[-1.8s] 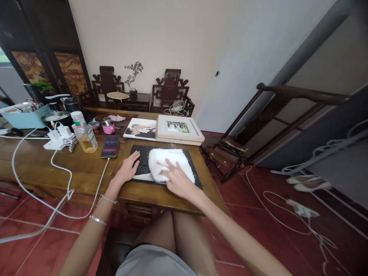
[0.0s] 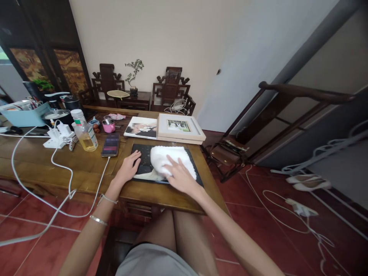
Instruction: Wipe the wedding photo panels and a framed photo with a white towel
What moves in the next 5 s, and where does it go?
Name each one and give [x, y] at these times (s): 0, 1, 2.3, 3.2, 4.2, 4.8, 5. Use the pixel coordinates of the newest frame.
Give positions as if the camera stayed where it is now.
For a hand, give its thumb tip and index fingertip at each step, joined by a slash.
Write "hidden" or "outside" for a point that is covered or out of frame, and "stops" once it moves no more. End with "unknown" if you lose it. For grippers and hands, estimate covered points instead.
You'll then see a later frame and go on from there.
white towel: [171, 161] [188, 156] [186, 172] [188, 167] [186, 157] [168, 164] [172, 175]
right hand: [165, 173]/[160, 168] [181, 165]/[176, 162] [185, 189]/[179, 189] [204, 186]/[182, 184] [195, 175]/[177, 171] [172, 182]/[155, 178] [181, 197]/[161, 194]

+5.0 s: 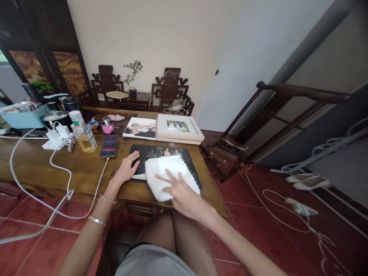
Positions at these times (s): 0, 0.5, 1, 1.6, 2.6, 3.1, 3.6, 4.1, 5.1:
white towel: [170, 176] [166, 148] [167, 161] [164, 172] [177, 175] [147, 145] [187, 155] [187, 162] [182, 149]
right hand: [179, 197]/[159, 194] [164, 161]/[153, 155] [167, 177]/[154, 170] [168, 192]/[151, 187] [179, 194]/[163, 187] [145, 153]/[136, 151] [187, 169]/[175, 164] [193, 179]/[179, 174] [183, 160]/[172, 156]

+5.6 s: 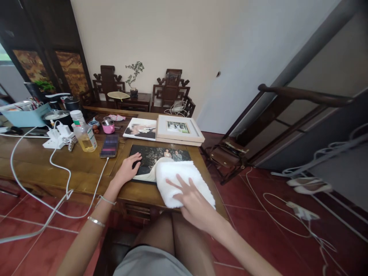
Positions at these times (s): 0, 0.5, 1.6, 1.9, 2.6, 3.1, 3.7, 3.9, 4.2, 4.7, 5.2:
white towel: [183, 182] [169, 148] [161, 157] [165, 176] [148, 158] [170, 153] [186, 156] [176, 164] [166, 156] [216, 170] [251, 161]
dark wedding photo panel with white back: [163, 166] [163, 166] [163, 166] [163, 166] [163, 166] [163, 166] [161, 166] [159, 165] [157, 159] [189, 143] [169, 167]
left hand: [141, 162]/[143, 159] [140, 162]/[143, 158] [139, 162]/[141, 154] [139, 162]/[142, 155] [127, 152]/[131, 144] [140, 162]/[143, 157] [138, 159]/[139, 151] [137, 150]/[137, 144] [128, 129]/[138, 123] [140, 156]/[143, 156] [138, 149]/[138, 155]
right hand: [188, 205]/[170, 200] [167, 158]/[158, 153] [159, 171]/[148, 165] [172, 200]/[157, 197] [149, 173]/[136, 169] [167, 163]/[156, 158] [182, 168]/[172, 162] [166, 186]/[164, 179] [161, 175]/[154, 172] [210, 145]/[218, 137] [238, 179]/[245, 179]

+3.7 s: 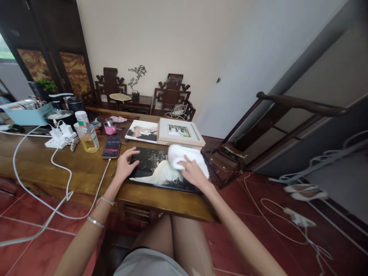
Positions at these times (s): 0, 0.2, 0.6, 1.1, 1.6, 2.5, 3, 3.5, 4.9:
white towel: [187, 159] [178, 167] [169, 159] [218, 174] [252, 166] [193, 173] [187, 160] [194, 182] [188, 166]
dark wedding photo panel with white back: [163, 169] [161, 167] [159, 162] [192, 147] [170, 170] [166, 169] stops
left hand: [140, 161]/[141, 153] [141, 152]/[140, 147] [136, 132]/[144, 126] [144, 158]/[146, 158] [140, 151]/[140, 157] [144, 161]/[135, 158] [143, 163]/[144, 157] stops
right hand: [183, 171]/[173, 165] [168, 188]/[166, 182] [163, 178]/[157, 174] [212, 150]/[220, 142] [238, 184]/[245, 184] [197, 191]/[183, 187] [188, 174]/[175, 170] [207, 206]/[186, 202] [189, 182]/[177, 178]

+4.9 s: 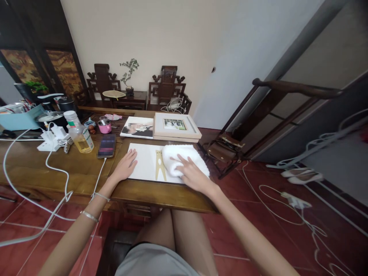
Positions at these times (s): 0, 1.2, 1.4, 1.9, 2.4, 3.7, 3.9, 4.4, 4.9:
white towel: [184, 160] [192, 179] [182, 155] [191, 177] [169, 154] [163, 152] [148, 155] [161, 152] [157, 146]
left hand: [137, 161]/[138, 153] [136, 161]/[138, 153] [136, 161]/[138, 153] [136, 161]/[137, 153] [135, 160]/[137, 153] [136, 160]/[138, 153] [128, 150]/[132, 145] [137, 160]/[140, 155] [137, 160]/[140, 155]
right hand: [186, 176]/[174, 173] [201, 202]/[183, 198] [182, 167]/[172, 164] [201, 198]/[182, 193] [163, 167]/[155, 162] [158, 163]/[150, 158] [142, 169]/[135, 164] [159, 164]/[149, 159] [158, 153]/[148, 151]

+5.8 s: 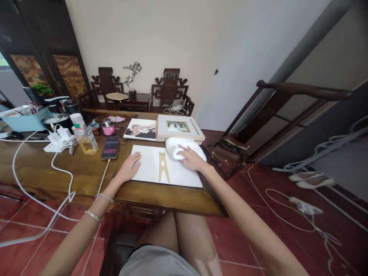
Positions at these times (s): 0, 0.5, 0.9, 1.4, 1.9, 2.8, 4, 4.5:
white towel: [185, 150] [198, 186] [186, 150] [195, 180] [176, 165] [173, 177] [163, 154] [158, 166]
right hand: [185, 160]/[175, 157] [211, 208]/[192, 207] [185, 159]/[177, 157] [207, 201]/[188, 199] [174, 183]/[162, 176] [168, 198]/[157, 194] [153, 164]/[149, 158] [166, 184]/[154, 183]

